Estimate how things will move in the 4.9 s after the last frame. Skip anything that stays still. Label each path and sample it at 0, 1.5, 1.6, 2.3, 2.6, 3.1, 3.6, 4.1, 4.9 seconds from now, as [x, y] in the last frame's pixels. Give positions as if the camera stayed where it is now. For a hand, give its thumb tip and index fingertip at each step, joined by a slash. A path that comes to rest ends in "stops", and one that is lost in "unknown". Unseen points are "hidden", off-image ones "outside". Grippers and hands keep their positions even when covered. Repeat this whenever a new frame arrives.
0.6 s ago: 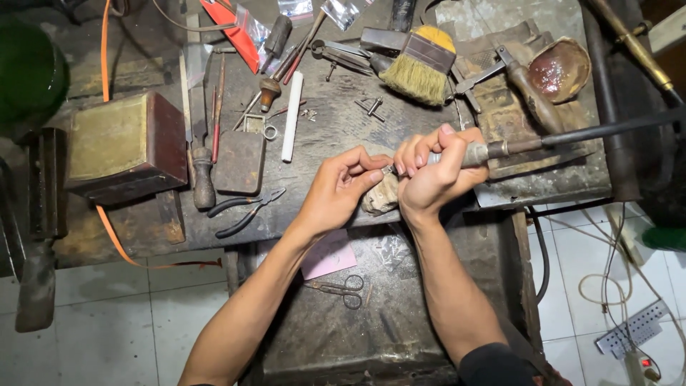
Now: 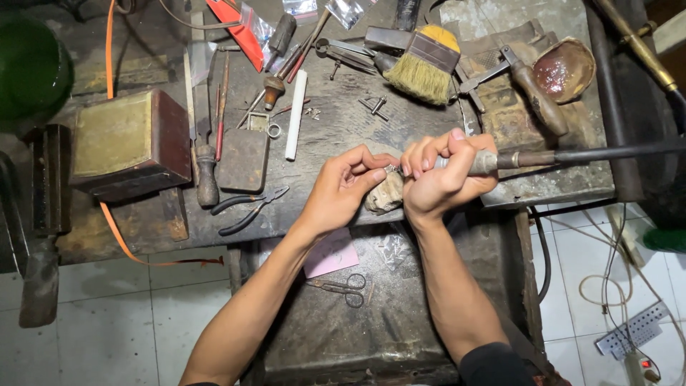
gray flex-shaft rotary handpiece: [477, 162] [546, 182] [549, 182] [545, 178] [543, 178] [543, 176] [532, 174] [508, 173] [498, 174]
white wax stick: [296, 115] [296, 115] [296, 115] [296, 115] [296, 115] [296, 115] [296, 115] [373, 172] [388, 195]
small silver ring: [391, 169] hidden hidden [346, 162] stops
left hand: [385, 172]/[384, 168] [355, 165]/[389, 140] [360, 162]/[389, 140] [370, 271]/[356, 265] [283, 164]/[283, 147] [325, 179]/[315, 173] [287, 139]/[277, 122] [372, 191]/[367, 143] [385, 209]/[384, 160]
right hand: [456, 129]/[453, 151] [535, 150]/[514, 178] [537, 149]/[520, 175] [533, 147]/[512, 179] [525, 148]/[514, 175] [526, 148]/[515, 176] [522, 140]/[511, 169] [500, 138]/[490, 166] [488, 139]/[479, 168]

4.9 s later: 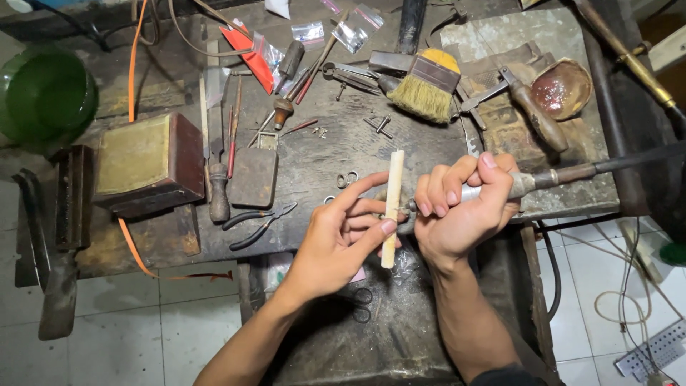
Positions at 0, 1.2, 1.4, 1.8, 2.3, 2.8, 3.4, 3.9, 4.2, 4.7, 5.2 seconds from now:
gray flex-shaft rotary handpiece: [497, 189] [505, 179] [498, 177] [485, 176] [479, 178] [479, 178] [477, 179] [478, 178] [479, 178] [477, 177] [474, 174]
white wax stick: [392, 209] [228, 163] stops
small silver ring: [329, 199] [398, 185] stops
left hand: [389, 223]/[388, 176] [396, 189]/[399, 172] [390, 186]/[395, 177] stops
right hand: [487, 156]/[479, 183] [504, 143]/[490, 168] [494, 141]/[483, 168] [484, 143]/[468, 169] [471, 145]/[462, 171] [470, 146]/[461, 172] [470, 147]/[462, 170] [467, 146]/[461, 170] [469, 146]/[462, 170] [464, 145]/[459, 169] [453, 146]/[455, 168]

